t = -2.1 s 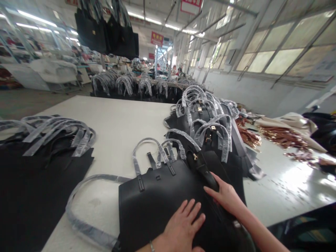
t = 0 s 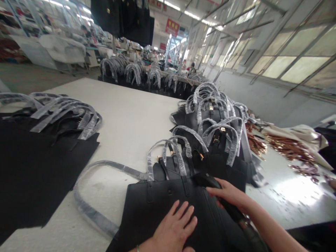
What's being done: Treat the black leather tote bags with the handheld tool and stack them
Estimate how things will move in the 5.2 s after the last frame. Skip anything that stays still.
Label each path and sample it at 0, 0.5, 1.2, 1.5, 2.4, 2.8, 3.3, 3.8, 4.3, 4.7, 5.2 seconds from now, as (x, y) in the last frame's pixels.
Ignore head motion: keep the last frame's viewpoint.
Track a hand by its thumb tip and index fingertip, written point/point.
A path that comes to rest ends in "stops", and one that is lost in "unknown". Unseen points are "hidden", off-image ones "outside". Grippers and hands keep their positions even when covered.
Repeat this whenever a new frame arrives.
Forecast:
black handheld trimmer tool: (215, 190) (196, 209) (177, 191) (175, 203) (178, 196) (176, 200) (173, 205) (170, 210) stops
left hand: outside/(199, 221) outside/(203, 228) outside/(203, 227) outside/(203, 230) (152, 200)/(156, 197) (135, 194)/(136, 194) (138, 188)/(136, 188) (138, 192)/(138, 193) (137, 173)/(137, 179) (139, 194)/(135, 195) (135, 174)/(133, 179)
right hand: (207, 188)/(209, 186) (197, 223)/(187, 203) (178, 204)/(175, 183) (174, 217)/(168, 194) (174, 210)/(176, 183) unknown

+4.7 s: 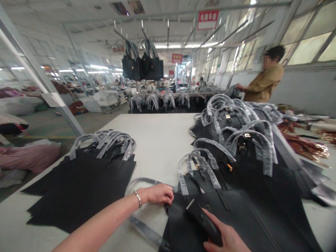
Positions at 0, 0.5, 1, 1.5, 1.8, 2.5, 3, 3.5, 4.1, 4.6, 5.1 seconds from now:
black handheld trimmer tool: (205, 223) (204, 224) (207, 228) (197, 218) (197, 212) (195, 211) (215, 220) (218, 218) (224, 229) (231, 225) (229, 241)
black leather tote panel with gold clasp: (207, 228) (207, 228) (210, 244) (204, 249) (201, 250) (201, 245) outside stops
left hand: (172, 205)/(169, 207) (167, 186)/(166, 192) (173, 205)/(173, 209) (179, 214)/(180, 211) (180, 214)/(182, 211) (177, 215)/(182, 211) (189, 178)/(195, 178) (193, 202)/(189, 197) (202, 212)/(203, 215) (205, 221)/(207, 216) (212, 233)/(207, 217)
right hand: (212, 244)/(200, 209) (208, 241)/(202, 208) outside/(200, 211) (197, 235)/(187, 201) (198, 234)/(190, 201) (198, 230)/(188, 199) (220, 238)/(213, 205) (220, 233)/(217, 205) (223, 245)/(213, 214) (231, 244)/(224, 212) outside/(221, 224)

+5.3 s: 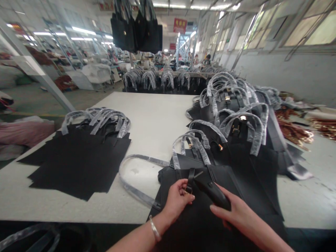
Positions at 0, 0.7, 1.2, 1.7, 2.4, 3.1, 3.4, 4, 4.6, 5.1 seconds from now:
black handheld trimmer tool: (213, 192) (215, 200) (219, 191) (216, 193) (196, 185) (266, 210) (286, 216) (233, 205) (223, 191) (228, 190)
black leather tote panel with gold clasp: (202, 213) (202, 213) (202, 213) (202, 213) (208, 213) (196, 190) (223, 213) (196, 209) (190, 201) (190, 201)
left hand: (196, 198)/(192, 182) (197, 188)/(200, 185) (197, 187)/(196, 183) (182, 186)/(184, 179) (181, 186)/(180, 184) (156, 132)/(172, 134) (217, 154)/(215, 157) (195, 193)/(193, 179) (194, 193)/(190, 176) (197, 171)/(195, 173)
right hand: (212, 207)/(209, 185) (215, 215)/(211, 190) (216, 204)/(216, 185) (211, 206)/(212, 185) (197, 204)/(195, 174) (259, 217)/(265, 202) (288, 223)/(286, 208) (233, 210)/(227, 194) (221, 197)/(219, 182) (230, 200)/(230, 184)

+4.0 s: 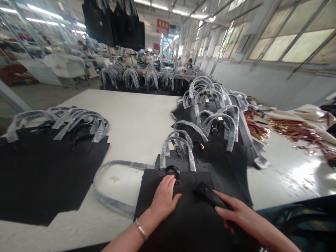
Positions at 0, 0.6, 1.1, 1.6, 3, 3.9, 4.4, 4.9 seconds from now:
black handheld trimmer tool: (213, 200) (205, 188) (209, 186) (205, 181) (188, 192) hidden hidden hidden
black leather tote panel with gold clasp: (178, 213) (172, 206) (172, 206) (172, 206) (172, 206) (150, 199) (112, 213) (43, 198)
left hand: (180, 193)/(177, 179) (179, 193)/(174, 177) (181, 171)/(179, 174) (186, 176)/(188, 165) (154, 183)/(155, 169) (157, 183)/(151, 172) (104, 145)/(105, 146) (89, 175)/(88, 171)
right hand: (214, 205)/(208, 190) (203, 194)/(201, 179) (211, 195)/(210, 180) (206, 190)/(204, 175) (184, 197)/(181, 181) unknown

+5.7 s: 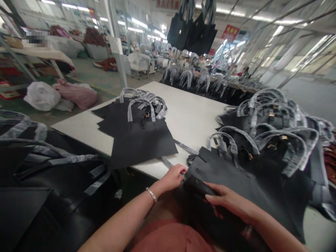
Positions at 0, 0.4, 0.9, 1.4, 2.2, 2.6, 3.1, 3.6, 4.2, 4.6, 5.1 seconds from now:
black handheld trimmer tool: (206, 191) (207, 183) (228, 197) (230, 201) (209, 180) (210, 171) (216, 163) (216, 158) (224, 152) (228, 153) (284, 201)
black leather tote panel with wrapped handle: (226, 196) (226, 196) (226, 196) (226, 196) (226, 196) (226, 196) (226, 196) (226, 196) (211, 180) (213, 182) (221, 193)
left hand: (181, 177)/(187, 174) (178, 167)/(182, 167) (193, 187)/(190, 189) (195, 181)/(194, 184) (189, 164)/(193, 166) (190, 171)/(193, 163) (193, 172)/(196, 158) (196, 173)/(198, 164) (206, 151)/(210, 150) (213, 153)/(214, 153) (209, 157)/(206, 153)
right hand: (207, 198)/(199, 186) (201, 184)/(198, 174) (228, 201)/(225, 190) (231, 206)/(224, 191) (212, 184)/(205, 177) (212, 173)/(207, 170) (214, 162)/(211, 160) (213, 155)/(208, 153) (224, 152)/(219, 149) (226, 151)/(220, 146) (278, 194)/(271, 193)

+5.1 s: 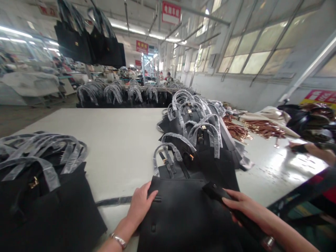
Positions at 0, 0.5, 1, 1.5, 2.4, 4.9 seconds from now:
black handheld trimmer tool: (225, 198) (217, 189) (225, 193) (236, 208) (246, 225) (262, 213)
black leather tote panel with wrapped handle: (186, 218) (185, 218) (175, 220) (159, 230) (154, 233) (180, 217)
left hand: (156, 190)/(153, 183) (158, 191)/(159, 183) (155, 183)/(158, 176) (199, 198)/(200, 198) (203, 206)/(202, 212) (158, 158)/(165, 166)
right hand: (219, 197)/(215, 192) (210, 183)/(210, 186) (217, 190)/(213, 182) (240, 215)/(232, 200) (248, 234)/(237, 212) (270, 227)/(258, 204)

